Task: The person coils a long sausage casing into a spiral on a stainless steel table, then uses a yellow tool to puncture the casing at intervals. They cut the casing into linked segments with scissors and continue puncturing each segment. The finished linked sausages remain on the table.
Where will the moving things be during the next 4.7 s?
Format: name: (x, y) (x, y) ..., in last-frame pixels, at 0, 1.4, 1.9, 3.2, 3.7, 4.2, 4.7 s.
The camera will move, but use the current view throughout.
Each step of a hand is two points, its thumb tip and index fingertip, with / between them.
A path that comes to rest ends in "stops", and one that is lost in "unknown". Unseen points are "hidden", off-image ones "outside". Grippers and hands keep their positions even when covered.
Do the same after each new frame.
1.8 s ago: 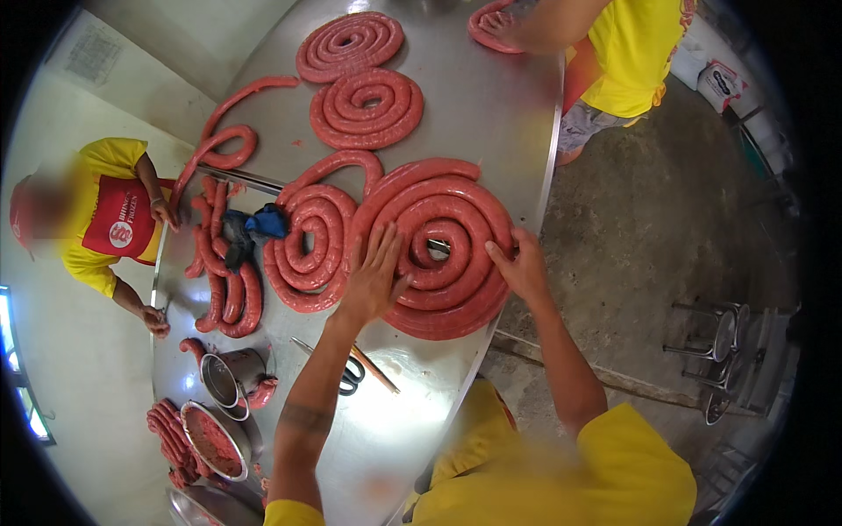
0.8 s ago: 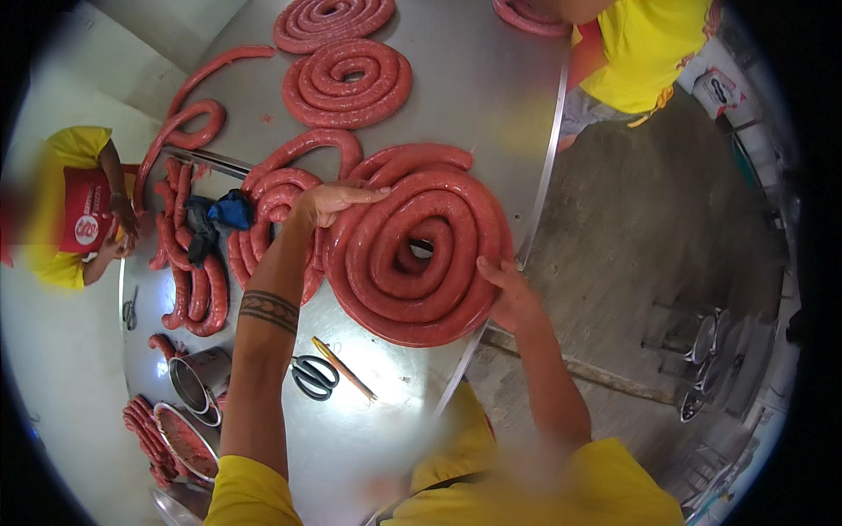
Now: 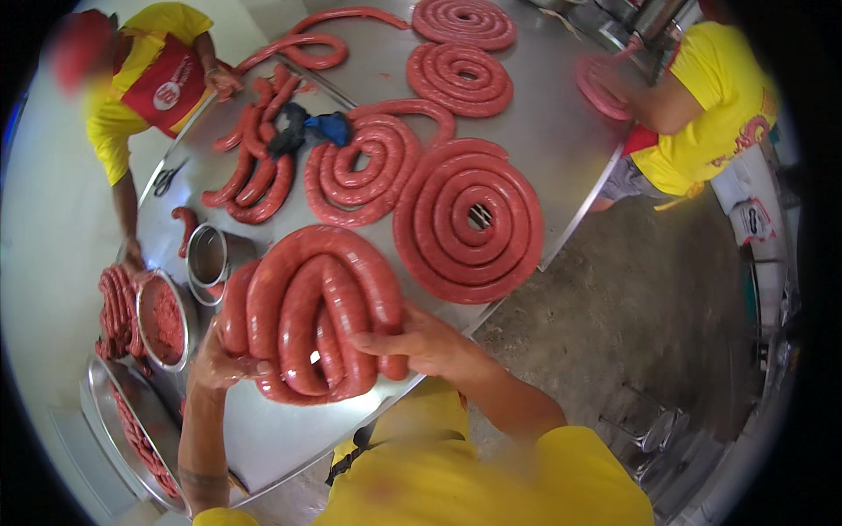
long coiled red sausage: (316, 313) (277, 363) (272, 360) (274, 359) (269, 365) (241, 384) (242, 382)
left hand: (272, 372)/(277, 299) (254, 384)/(240, 366) (285, 391)/(264, 378) (291, 393)/(288, 381) (288, 410)/(292, 404) (237, 398)/(240, 389) (160, 352)/(158, 344)
right hand: (364, 338)/(344, 304) (317, 393)/(298, 353) (300, 384)/(283, 353) (297, 402)/(288, 389) (295, 423)/(284, 414) (232, 414)/(217, 409) (172, 277)/(174, 271)

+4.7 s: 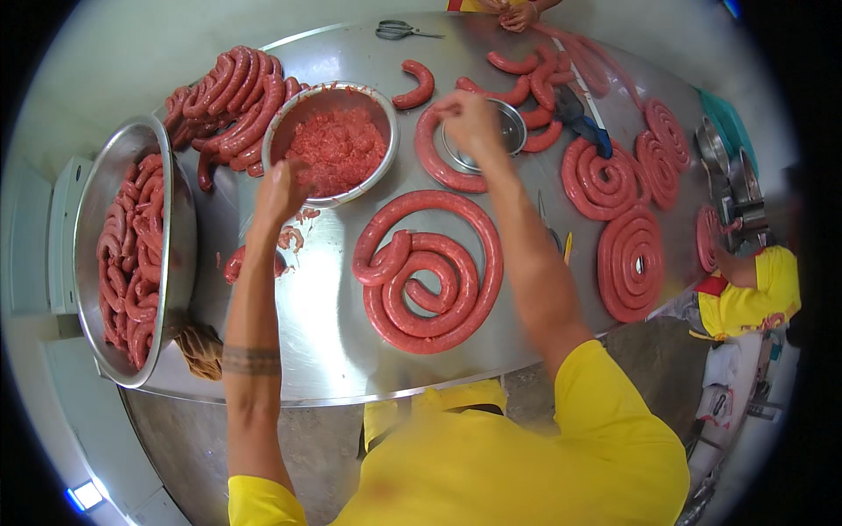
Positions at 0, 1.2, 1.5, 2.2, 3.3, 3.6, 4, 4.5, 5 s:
lump of sausage filling: hidden hidden hidden hidden (425, 336) (426, 354) (401, 386) (271, 169) hidden
left hand: (323, 167)/(321, 156) (415, 313)/(412, 307) (408, 319)/(399, 307) (448, 277)/(454, 287) (409, 306)/(413, 333) (403, 328)/(410, 351) (369, 364)/(376, 388) (214, 183)/(244, 193) (436, 275)/(433, 281)
right hand: (439, 113)/(437, 110) (487, 261)/(484, 250) (506, 243)/(504, 242) (446, 267)/(443, 283) (408, 249)/(411, 253) (408, 247)/(413, 252) (419, 239)/(424, 245) (437, 245)/(426, 252) (434, 251)/(426, 263)

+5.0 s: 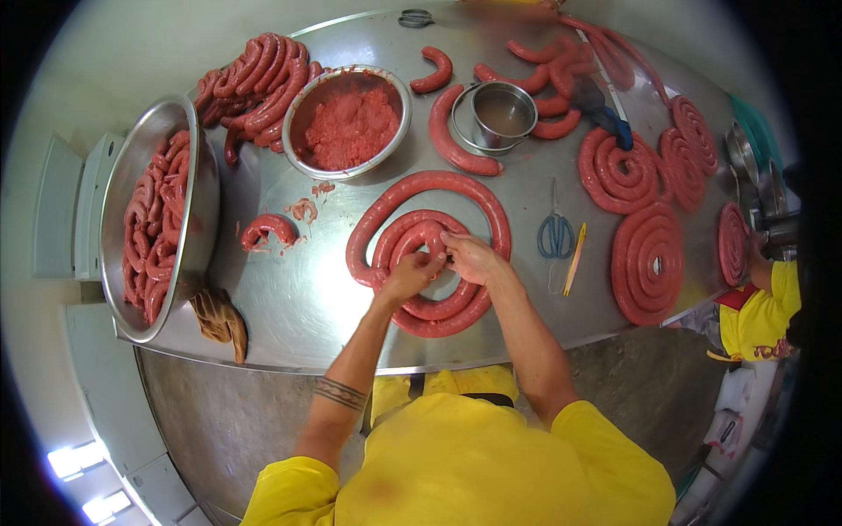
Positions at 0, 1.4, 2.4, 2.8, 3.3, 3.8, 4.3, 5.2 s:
blue-handled scissors: (554, 229) (554, 229) (554, 229) (547, 227) (490, 327) (471, 298) (556, 212) (544, 181)
left hand: (441, 254)/(440, 261) (404, 312)/(411, 328) (404, 195)/(397, 193) (446, 264)/(440, 260) (416, 296)/(414, 302) (367, 251)/(377, 252) (415, 160)/(421, 152) (435, 229)/(439, 203)
right hand: (443, 231)/(434, 242) (419, 232)/(421, 243) (533, 235)/(542, 229) (540, 238)/(557, 233) (505, 307)/(483, 334) (498, 297)/(479, 318) (548, 226)/(564, 229) (493, 266)/(500, 261)

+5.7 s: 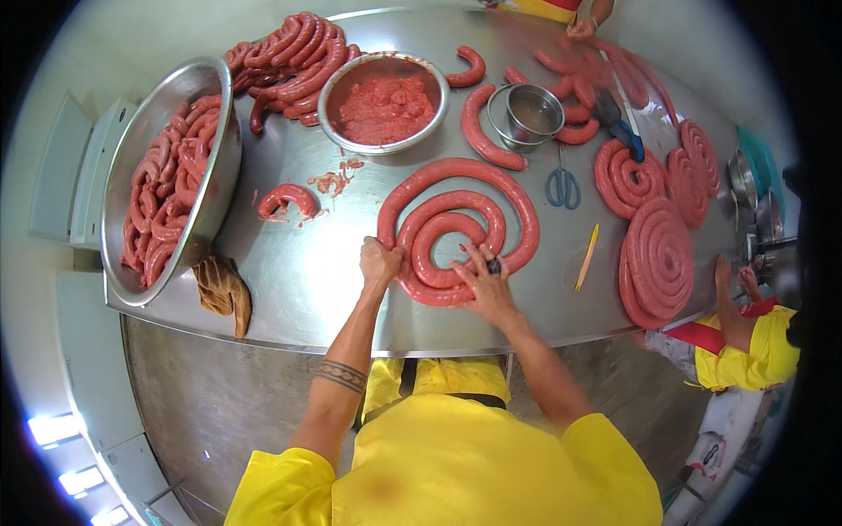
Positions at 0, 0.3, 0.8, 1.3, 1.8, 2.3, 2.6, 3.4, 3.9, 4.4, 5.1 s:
long coiled red sausage: (457, 231) (460, 222) (463, 227) (457, 227) (456, 227) (461, 227) (457, 227) (450, 230) (442, 240) (451, 236) (441, 231)
left hand: (396, 249)/(376, 246) (383, 268)/(391, 266) (392, 294)/(400, 291) (390, 287)/(398, 294) (339, 302)/(350, 320) (258, 253)/(232, 252) (242, 285)/(217, 273) (381, 285)/(394, 313) (399, 266)/(432, 287) (391, 274)/(406, 305) (334, 286)/(341, 290)
right hand: (457, 306)/(454, 263) (490, 273)/(485, 230) (455, 316)/(458, 311) (382, 273)/(391, 282) (366, 276)/(374, 273) (388, 296)/(388, 294) (394, 304)/(391, 313) (380, 333)/(388, 334) (406, 329)/(414, 329) (405, 353)/(411, 350) (484, 282)/(485, 282)

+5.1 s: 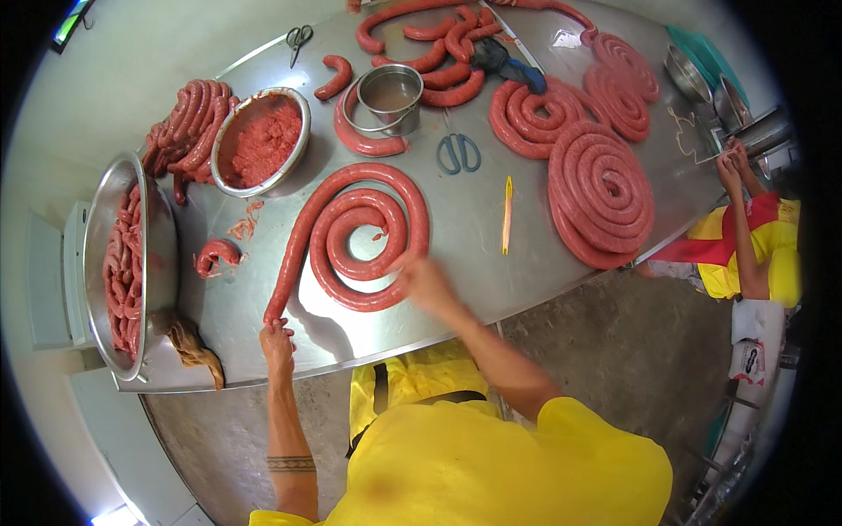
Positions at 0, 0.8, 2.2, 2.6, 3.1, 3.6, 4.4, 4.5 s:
long coiled red sausage: (358, 238) (357, 239) (344, 255) (352, 244) stops
yellow twine needle tool: (507, 214) (324, 387) (242, 342) (275, 259) (366, 314) (261, 293) (263, 278) (355, 237)
left hand: (274, 318)/(284, 320) (302, 325)/(319, 326) (257, 340)/(259, 331) (297, 327)/(299, 337) (279, 345)/(284, 346) (292, 336)/(295, 343) (287, 336)/(291, 344) (274, 339)/(285, 342)
right hand: (399, 275)/(402, 275) (326, 381)/(330, 387) (266, 336)/(258, 330) (263, 239)/(260, 248) (353, 307)/(346, 294) (259, 283)/(255, 282) (265, 260)/(259, 262) (342, 211)/(341, 228)

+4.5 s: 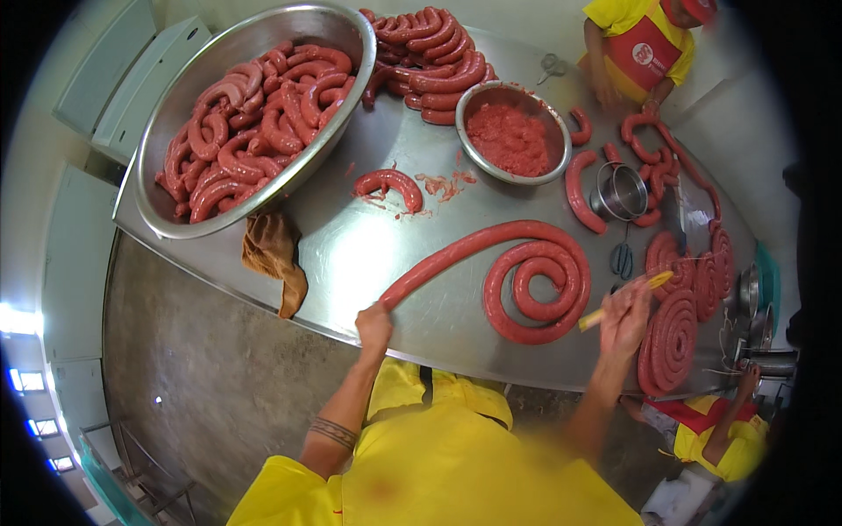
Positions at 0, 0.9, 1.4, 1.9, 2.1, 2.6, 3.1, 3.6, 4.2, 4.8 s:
long coiled red sausage: (518, 277) (510, 280) (508, 282) (509, 283) (510, 285) (502, 284) (497, 284) (516, 280) (509, 280) (519, 278)
blue-handled scissors: (621, 255) (621, 255) (621, 255) (621, 255) (621, 255) (621, 255) (621, 255) (621, 255) (615, 252) (531, 367)
yellow twine needle tool: (625, 301) (376, 299) (520, 187) (345, 318) (376, 280) (411, 287) (525, 269) (576, 313) (594, 310) (594, 310)
left hand: (380, 301)/(385, 311) (398, 301)/(417, 312) (400, 318)/(412, 324) (378, 314)/(377, 308) (392, 309)/(388, 319) (380, 316)/(376, 308) (409, 311)/(403, 322) (436, 328)/(434, 335) (458, 299)/(448, 303) (447, 337)/(453, 341)
right hand: (626, 279)/(618, 288) (397, 290)/(389, 295) (552, 171)/(535, 169) (381, 319)/(370, 311) (405, 301)/(400, 292) (413, 291)/(408, 275) (557, 234)/(548, 250) (572, 298)/(562, 301) (606, 259)/(618, 264) (524, 364)/(519, 379)

